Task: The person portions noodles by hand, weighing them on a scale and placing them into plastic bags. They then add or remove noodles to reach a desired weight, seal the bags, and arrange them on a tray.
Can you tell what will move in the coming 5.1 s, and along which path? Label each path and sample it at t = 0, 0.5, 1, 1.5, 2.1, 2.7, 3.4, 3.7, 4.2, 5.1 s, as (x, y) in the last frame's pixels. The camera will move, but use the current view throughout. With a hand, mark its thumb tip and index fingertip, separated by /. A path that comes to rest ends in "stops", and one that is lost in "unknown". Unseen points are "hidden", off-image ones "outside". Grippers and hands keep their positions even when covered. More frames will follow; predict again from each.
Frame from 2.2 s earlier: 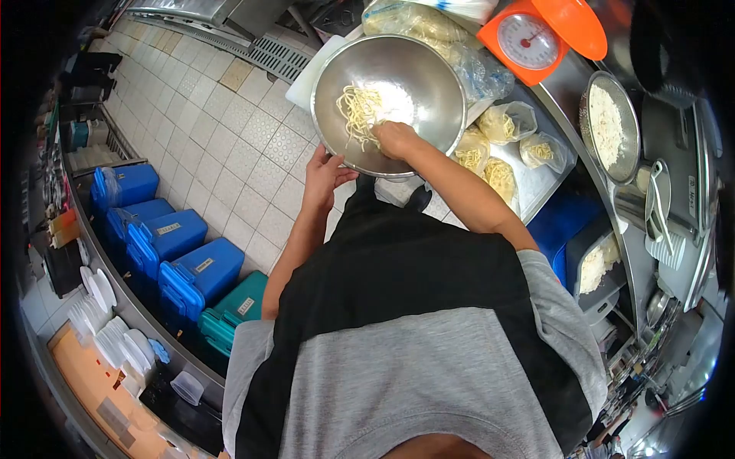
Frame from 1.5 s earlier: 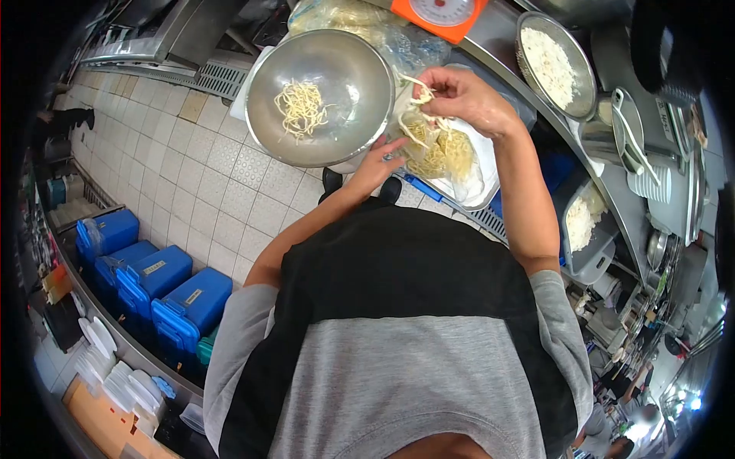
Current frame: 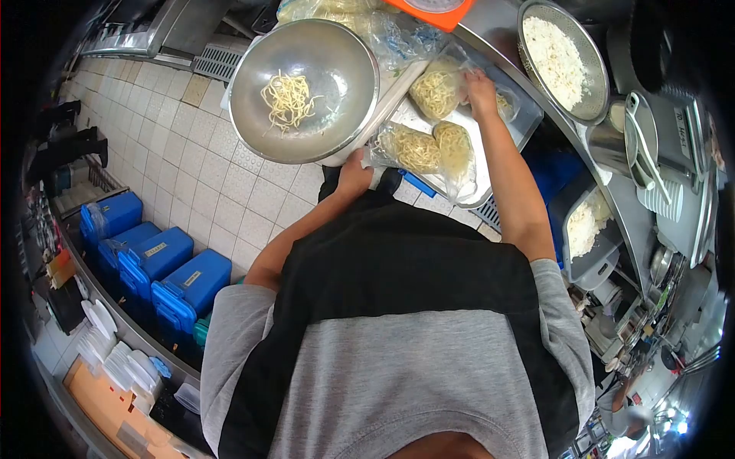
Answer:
clear bag of noodles: (434, 94) (411, 107) stops
handful of yellow noodles: hidden hidden hidden hidden hidden hidden hidden hidden (278, 98) (372, 92)
left hand: (368, 167)/(364, 151) (392, 160)/(395, 150) (389, 155)/(390, 150) (392, 166)/(394, 146) (386, 173)/(382, 147) (388, 172)/(384, 145) (416, 157)/(418, 120) (400, 158)/(401, 125) (349, 179)/(352, 152) (385, 168)/(390, 147)
right hand: (463, 75)/(458, 75) (393, 144)/(396, 133) (419, 140)/(417, 139) (446, 122)/(442, 114) (431, 117)/(428, 114) (438, 133)/(438, 130) (430, 140)/(427, 131) (409, 122)/(408, 119) (302, 96)/(272, 82) (389, 98)/(383, 86)

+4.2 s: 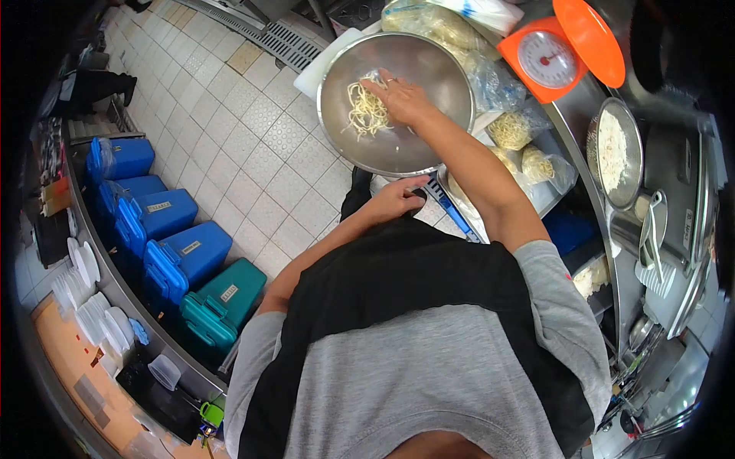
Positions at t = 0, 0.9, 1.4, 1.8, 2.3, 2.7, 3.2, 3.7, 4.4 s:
clear bag of noodles: (484, 192) (486, 196) (483, 192) (478, 191) (469, 186) stops
handful of yellow noodles: (370, 101) (506, 152) (518, 198) hidden hidden hidden hidden hidden hidden
small clump of yellow noodles: (365, 117) (365, 117) (365, 117) (365, 117) (365, 117) (354, 123) (421, 122) (567, 229) (559, 165)
left hand: (422, 204)/(427, 179) (458, 204)/(467, 187) (468, 198)/(481, 170) (474, 201)/(485, 169) (409, 207)/(412, 190) (347, 153)/(335, 130) (380, 164)/(383, 167) (532, 200)/(542, 194) (541, 172)/(553, 159)
right hand: (394, 108)/(369, 83) (518, 164)/(514, 150) (523, 208)/(522, 195) (498, 196)/(496, 181) (426, 139)/(422, 114) (360, 130)/(360, 111) (433, 122)/(432, 117) (575, 232)/(577, 229) (566, 175)/(568, 172)

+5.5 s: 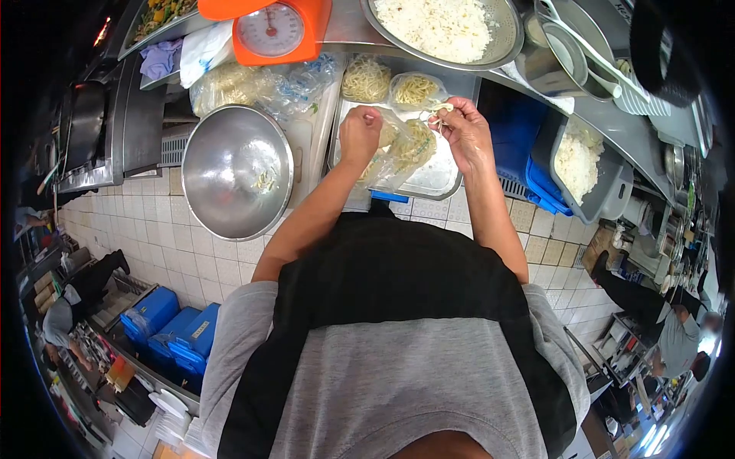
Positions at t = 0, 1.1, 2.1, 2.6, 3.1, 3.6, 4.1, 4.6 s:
clear bag of noodles: (413, 146) (413, 146) (413, 146) (413, 146) (417, 150) (431, 180) (437, 184) outside
small clump of yellow noodles: (439, 112) (383, 121) (403, 121) (446, 139) (477, 178) hidden hidden hidden
left hand: (377, 120)/(378, 114) (366, 141)/(365, 107) (371, 147)/(372, 113) (395, 201)/(407, 197) (412, 176)/(421, 170) (421, 174)/(445, 162) (423, 190)/(455, 173) unknown
right hand: (442, 110)/(447, 103) (384, 126)/(385, 123) (399, 127)/(406, 131) (446, 148)/(449, 151) (474, 188)/(474, 189) (483, 192)/(475, 193) (477, 182)/(483, 190) (500, 185)/(501, 186)

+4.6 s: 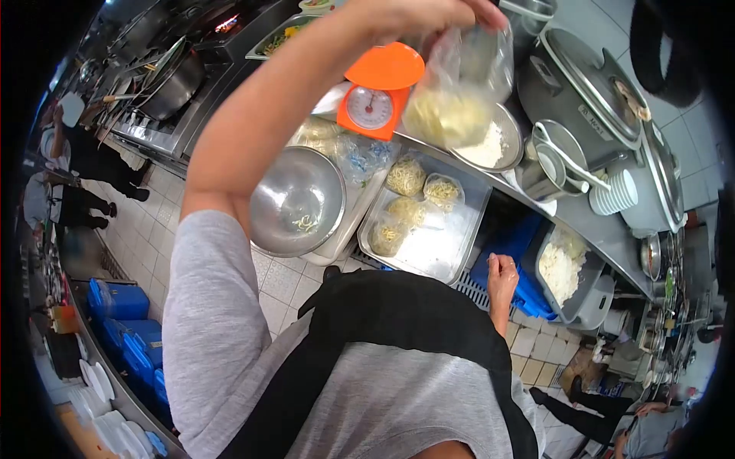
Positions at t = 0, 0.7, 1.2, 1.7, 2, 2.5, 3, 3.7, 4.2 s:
clear bag of noodles: (452, 106) (383, 41) (384, 62) (378, 73) (377, 59) (371, 62) (366, 62) (375, 57) (406, 74)
left hand: (459, 24)/(493, 30) outside/(400, 0) (375, 32)/(392, 31) (347, 55)/(377, 46) (364, 37)/(386, 21) (353, 33)/(370, 25) (322, 47)/(336, 38) (334, 39)/(351, 30) (412, 17)/(451, 8)
right hand: (494, 257)/(495, 260) (491, 264)/(492, 267) (486, 256)/(488, 259) (481, 252)/(484, 254) (475, 247)/(478, 248) (463, 258)/(466, 258) (439, 251)/(448, 257) (430, 253)/(441, 260) (462, 259)/(466, 268)

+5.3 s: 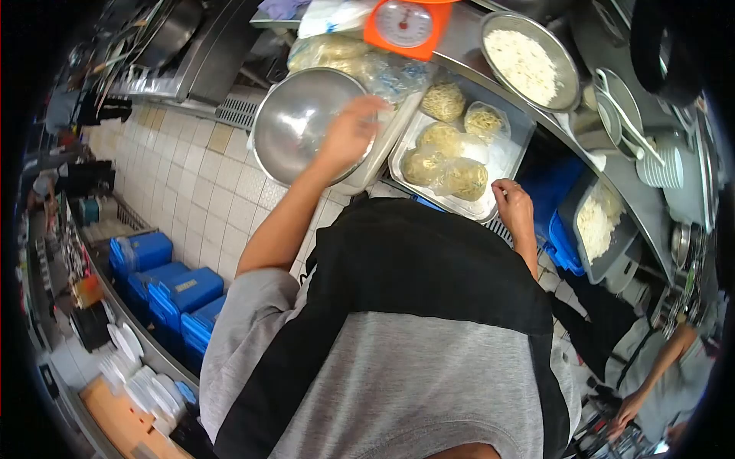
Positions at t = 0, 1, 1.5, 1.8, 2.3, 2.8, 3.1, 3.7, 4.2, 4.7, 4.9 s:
large steel mixing bowl: (310, 124) (330, 121) (335, 118) (345, 116) (344, 104) (378, 100) (395, 99) (416, 99) (318, 128) (301, 134) (301, 137)
left hand: (378, 128)/(385, 110) (271, 161)/(278, 150) (274, 154)/(281, 138) (280, 151)/(287, 136) (286, 150)/(293, 135) (324, 156)/(326, 139) (351, 161)/(348, 143) (380, 160)/(365, 138) (309, 185)/(307, 176) (292, 181)/(296, 178) (292, 187)/(293, 180)
right hand: (496, 188)/(497, 186) (307, 149)/(309, 145) (337, 145)/(336, 142) (330, 147)/(333, 143) (353, 141)/(361, 136) (392, 142)/(394, 135) (423, 140)/(425, 138) (472, 150)/(475, 147) (497, 162)/(496, 154) (460, 153)/(458, 149) (461, 148)/(458, 146)

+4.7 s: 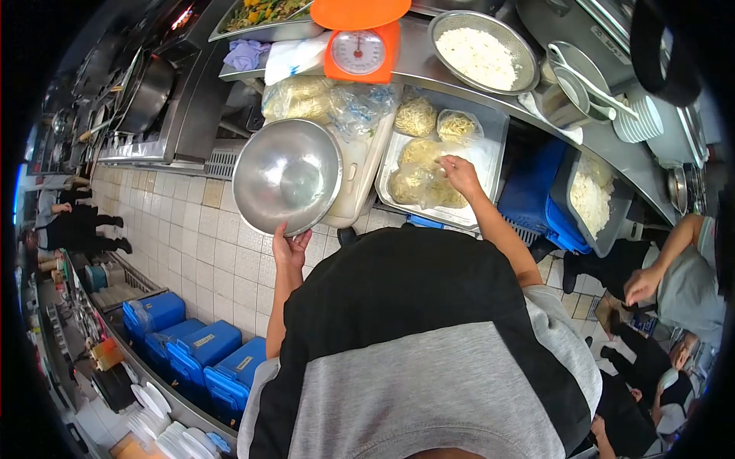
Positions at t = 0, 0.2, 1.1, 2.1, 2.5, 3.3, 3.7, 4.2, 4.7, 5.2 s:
large steel mixing bowl: (287, 177) (288, 180) (516, 218) (468, 132) (438, 128) stops
clear bag of noodles: (457, 127) (457, 127) (457, 127) (329, 151) (308, 146) (309, 161) (306, 154) (318, 160) (329, 172) (327, 168)
left hand: (286, 223)/(290, 219) (288, 228)/(288, 222) (456, 162)/(459, 142) (313, 124)/(321, 122) (248, 139)/(250, 140) (265, 149)/(271, 144) (256, 147)/(255, 143) (296, 184)/(304, 138) (309, 154)/(315, 155) (306, 176)/(313, 172)
right hand: (440, 164)/(438, 160) (439, 159)/(437, 158) (531, 262)/(531, 256) (486, 162)/(498, 147) (321, 133)/(325, 129) (319, 167)/(324, 167) (310, 157)/(316, 157) (314, 159)/(319, 158) (307, 171)/(326, 142) (321, 183)/(314, 173)

